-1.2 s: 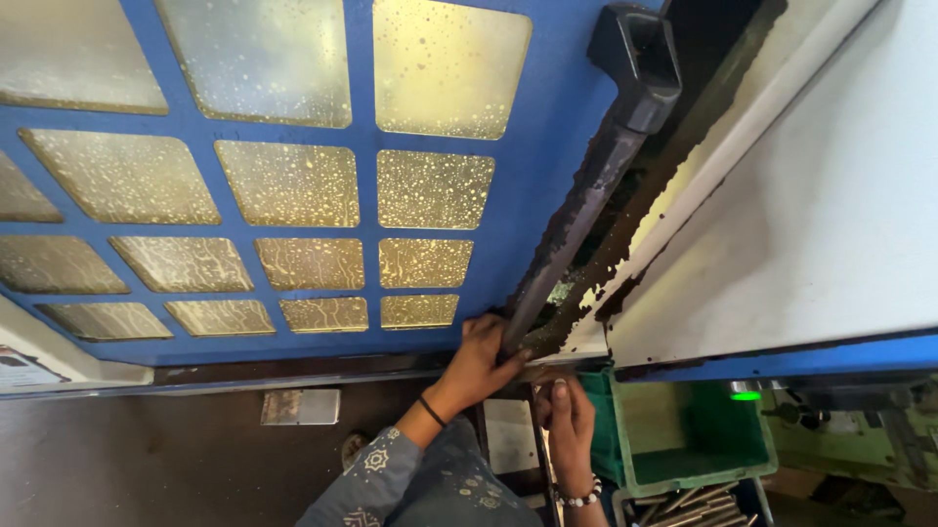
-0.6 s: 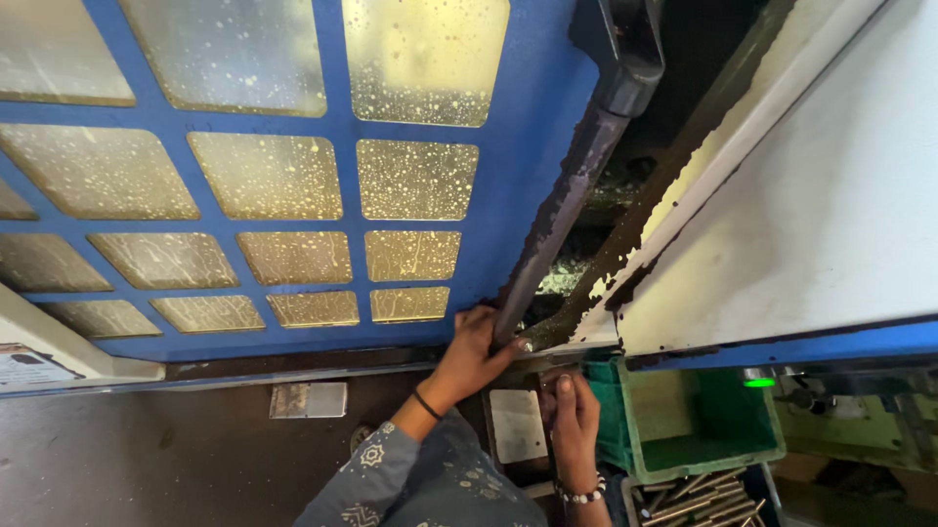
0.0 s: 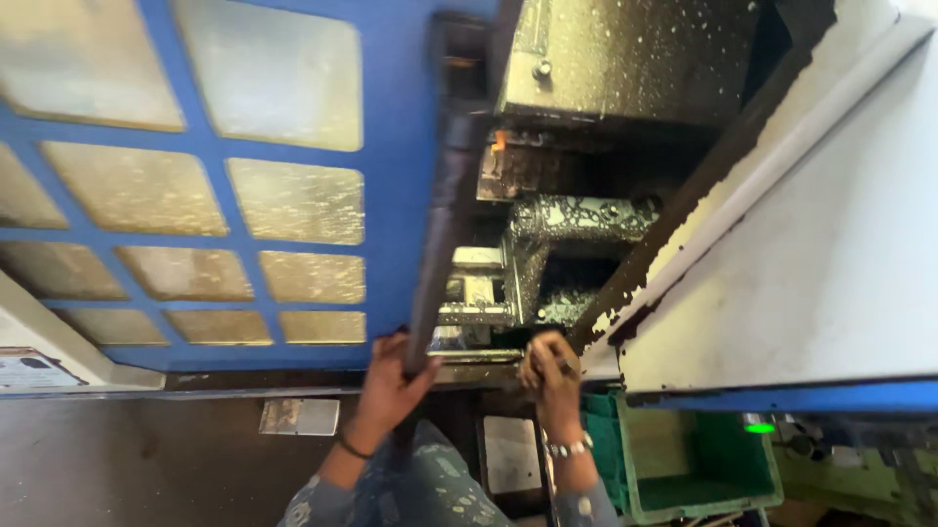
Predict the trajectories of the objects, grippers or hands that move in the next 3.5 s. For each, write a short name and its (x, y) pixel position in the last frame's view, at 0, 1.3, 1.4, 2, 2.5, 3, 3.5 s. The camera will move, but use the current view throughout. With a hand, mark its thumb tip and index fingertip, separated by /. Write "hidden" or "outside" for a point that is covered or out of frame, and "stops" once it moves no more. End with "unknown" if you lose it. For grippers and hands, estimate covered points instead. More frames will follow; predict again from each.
blue sliding machine door with windows and handle: (290, 205) (359, 208) (384, 208) (445, 180) (397, 176) (393, 188) (374, 250)
dull metal rod: hidden (516, 215) (530, 223) (555, 192) (532, 186) (529, 196) (534, 259)
shiny metal rod: hidden (500, 254) (515, 262) (562, 214) (525, 221) (529, 228) hidden
left hand: (438, 363)/(426, 361) (495, 344)/(489, 348) (517, 344)/(513, 352) (559, 312)/(560, 315) (521, 303)/(522, 310) (516, 317)/(517, 325) (492, 393)/(488, 400)
right hand: (538, 343)/(535, 352) (548, 204)/(523, 215) (553, 209)/(530, 222) (554, 184)/(551, 198) (510, 233)/(539, 180) (510, 237)/(530, 188) (746, 408)/(716, 404)

